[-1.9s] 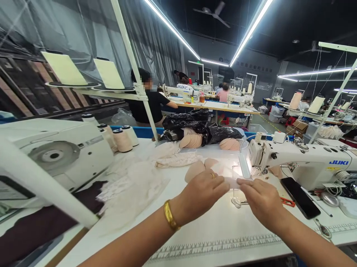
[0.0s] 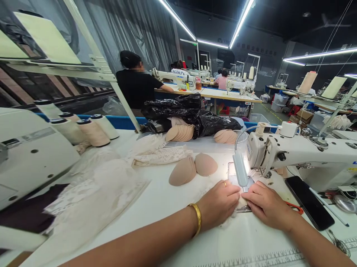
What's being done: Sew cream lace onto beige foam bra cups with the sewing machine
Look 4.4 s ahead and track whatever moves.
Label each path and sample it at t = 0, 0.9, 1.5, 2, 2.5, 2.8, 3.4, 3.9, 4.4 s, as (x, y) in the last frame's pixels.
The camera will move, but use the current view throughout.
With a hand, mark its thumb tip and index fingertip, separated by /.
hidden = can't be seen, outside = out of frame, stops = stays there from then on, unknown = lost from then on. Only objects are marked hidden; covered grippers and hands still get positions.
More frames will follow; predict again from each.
beige foam bra cup with cream lace: (240, 200) (242, 194) (226, 211) (230, 238) (232, 238) (230, 237) (233, 239) (248, 236) (243, 207)
left hand: (236, 199)/(236, 205) (241, 185)/(239, 189) (241, 258)/(244, 246) (215, 217)/(222, 214) (221, 211)/(225, 213) (226, 215)/(230, 212) (230, 219)/(236, 212) (240, 264)/outside (232, 219)/(232, 226)
right hand: (251, 201)/(241, 200) (253, 193)/(246, 195) (238, 204)/(240, 189) (246, 246)/(252, 211) (248, 247)/(253, 213) (250, 245)/(248, 218) (253, 243)/(252, 211) (256, 213)/(245, 212) (256, 194)/(245, 195)

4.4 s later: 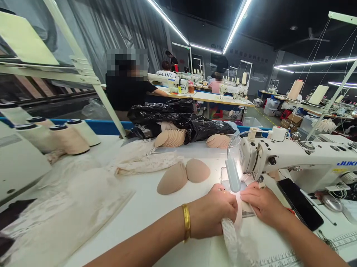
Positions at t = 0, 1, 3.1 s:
beige foam bra cup with cream lace: (237, 214) (237, 209) (243, 197)
left hand: (226, 228)/(226, 235) (228, 222)/(227, 229) (234, 201)/(231, 204)
right hand: (249, 199)/(239, 200) (251, 197)/(240, 199) (257, 191)/(247, 190)

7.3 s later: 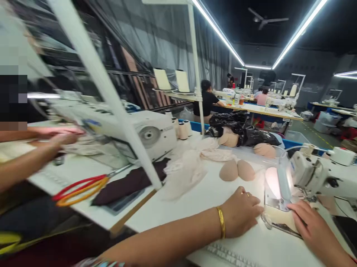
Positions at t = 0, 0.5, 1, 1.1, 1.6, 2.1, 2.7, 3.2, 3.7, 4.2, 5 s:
cream lace piece: hidden (221, 202) (235, 217) (236, 215) (241, 237) (248, 222) (248, 234) (245, 234) (259, 191) (264, 195) (264, 195)
beige foam bra cup: (246, 170) (246, 170) (246, 170) (246, 170) (246, 170) (251, 172) (243, 174) (246, 213) (262, 194) (271, 205) (273, 207)
left hand: (252, 217)/(254, 212) (209, 205)/(213, 208) (226, 204)/(225, 206) (230, 203)/(230, 207) (237, 202)/(232, 212) (261, 178)/(260, 170) (239, 185)/(243, 172) (251, 210)/(251, 186) (251, 194)/(249, 201) (260, 209)/(262, 215) (267, 207)/(265, 215)
right hand: (293, 213)/(284, 207) (280, 228)/(271, 226) (250, 210)/(249, 196) (247, 204)/(246, 190) (258, 215)/(252, 221) (262, 209)/(262, 220) (261, 204)/(260, 214) (255, 215)/(255, 218) (282, 212)/(271, 210) (287, 215)/(276, 216) (285, 216)/(277, 216)

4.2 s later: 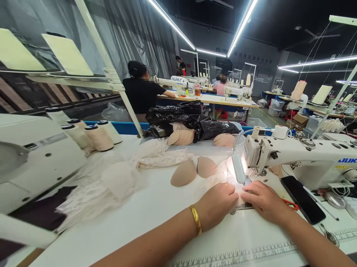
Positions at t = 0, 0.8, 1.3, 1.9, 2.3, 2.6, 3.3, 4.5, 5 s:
cream lace piece: (229, 185) (229, 185) (228, 180) (227, 173) (228, 174) (234, 192) (216, 240) (229, 220) (236, 231)
beige foam bra cup: (237, 193) (239, 193) (239, 190) (238, 185) (235, 181) (236, 195) (214, 238) (232, 221) (240, 206)
left hand: (227, 200)/(229, 206) (233, 196)/(232, 204) (238, 192)/(233, 199) (237, 187)/(235, 191) (232, 180)/(234, 184) (225, 197)/(234, 195) (214, 226)/(222, 209) (227, 202)/(232, 201) (221, 227)/(230, 234)
right hand: (251, 196)/(241, 200) (250, 197)/(243, 199) (250, 196)/(244, 199) (251, 194)/(246, 198) (250, 193)/(246, 197) (239, 195)/(240, 185) (233, 241)/(232, 219) (236, 230)/(247, 198) (250, 193)/(245, 204)

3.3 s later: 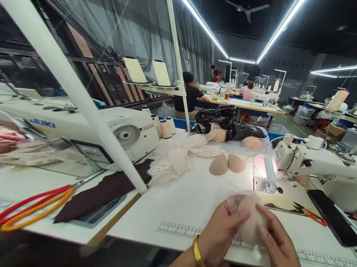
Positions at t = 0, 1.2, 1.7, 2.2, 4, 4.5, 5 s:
cream lace piece: (249, 222) (259, 211) (262, 224) (268, 222) (267, 200) (268, 201) (265, 189)
beige foam bra cup: (250, 218) (262, 211) (266, 204) (271, 202) (266, 188) (267, 190) (264, 185)
left hand: (251, 208)/(254, 199) (261, 194)/(262, 195) (250, 216)/(257, 224) (255, 209)/(263, 214) (265, 193)/(265, 195) (255, 196)/(260, 197) (263, 199)/(256, 194)
right hand: (262, 229)/(259, 213) (265, 222)/(272, 200) (276, 195)/(270, 205) (278, 196)/(269, 196) (288, 192)/(279, 189) (287, 190)/(280, 188) (272, 201)/(268, 197)

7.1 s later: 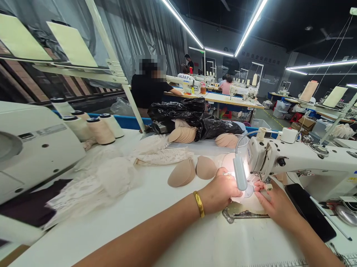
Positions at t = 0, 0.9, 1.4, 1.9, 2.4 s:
cream lace piece: (245, 197) (247, 196) (244, 193) (242, 185) (231, 170)
beige foam bra cup: (244, 194) (246, 193) (242, 190) (241, 182) (229, 166)
right hand: (259, 193)/(256, 192) (259, 194)/(255, 190) (253, 207)/(248, 212) (253, 199)/(246, 198) (253, 199)/(248, 197)

